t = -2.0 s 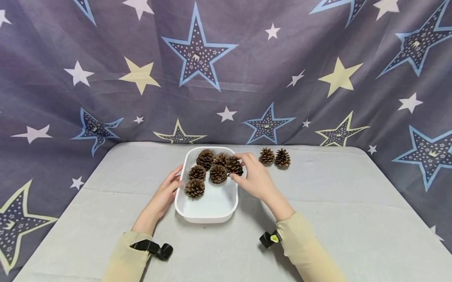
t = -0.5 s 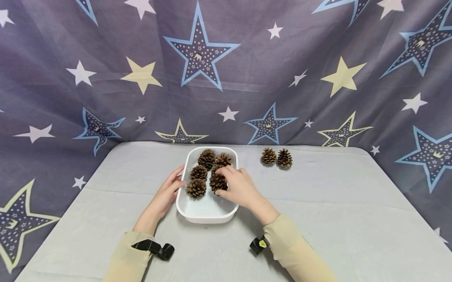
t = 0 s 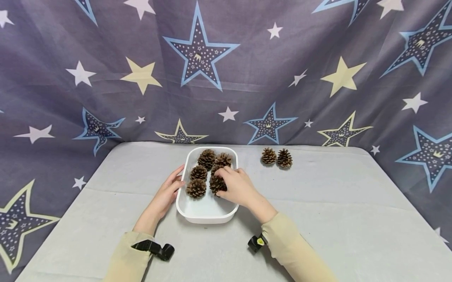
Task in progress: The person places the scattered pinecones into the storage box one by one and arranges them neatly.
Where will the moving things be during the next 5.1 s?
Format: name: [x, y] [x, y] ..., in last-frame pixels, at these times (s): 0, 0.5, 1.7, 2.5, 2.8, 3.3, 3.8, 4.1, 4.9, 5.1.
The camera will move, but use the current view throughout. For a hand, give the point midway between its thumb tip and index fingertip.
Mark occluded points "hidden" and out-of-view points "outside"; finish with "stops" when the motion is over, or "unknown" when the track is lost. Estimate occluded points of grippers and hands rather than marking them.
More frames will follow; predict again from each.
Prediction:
right hand: [211, 183] [211, 183] [209, 184] [208, 184] [210, 182] [219, 171] [238, 164] [252, 161] [275, 154] [278, 153]

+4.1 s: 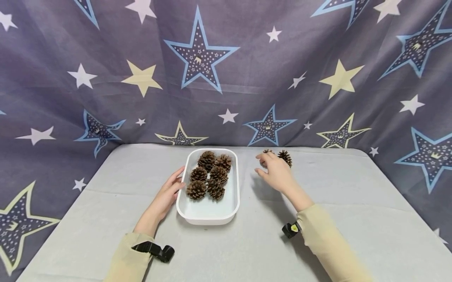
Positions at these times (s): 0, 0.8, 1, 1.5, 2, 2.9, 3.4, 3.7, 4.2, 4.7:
right hand: [251, 163] [275, 156] [278, 155] [280, 154] [279, 155] [279, 157] [280, 158] [279, 158] [278, 158] [274, 156]

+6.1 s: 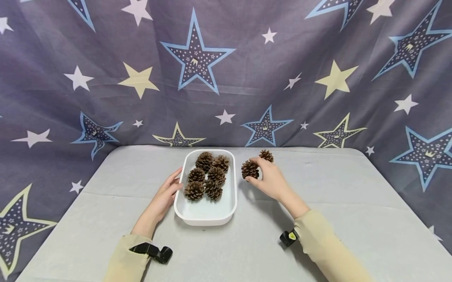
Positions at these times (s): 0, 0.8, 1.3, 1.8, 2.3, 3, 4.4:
brown pinecone: [250, 170] [239, 173] [218, 186] [202, 198] [195, 204] [192, 205] [190, 205]
right hand: [244, 167] [232, 170] [211, 182] [196, 197] [190, 201] [185, 201] [216, 176]

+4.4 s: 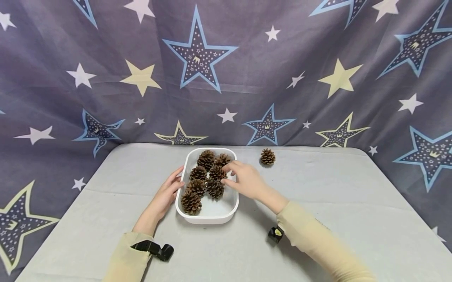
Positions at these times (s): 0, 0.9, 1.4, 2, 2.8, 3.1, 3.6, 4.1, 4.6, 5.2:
brown pinecone: [267, 157] [267, 157] [268, 157] [268, 157] [269, 157] [269, 156] [270, 156] [265, 159] [259, 160] [245, 163]
right hand: [218, 174] [252, 153] [262, 152] [264, 153] [262, 152] [262, 152] [262, 152] [258, 154] [252, 156] [238, 159]

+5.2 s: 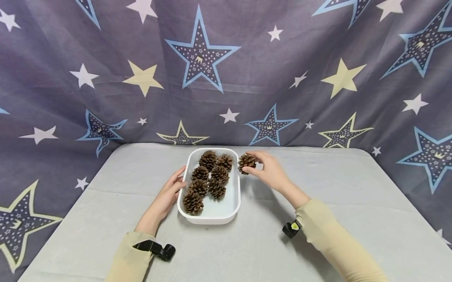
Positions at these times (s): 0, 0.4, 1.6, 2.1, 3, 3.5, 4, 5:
brown pinecone: [247, 164] [239, 168] [220, 191] [216, 198] [215, 201] stops
right hand: [240, 159] [232, 163] [213, 188] [208, 195] [205, 198] stops

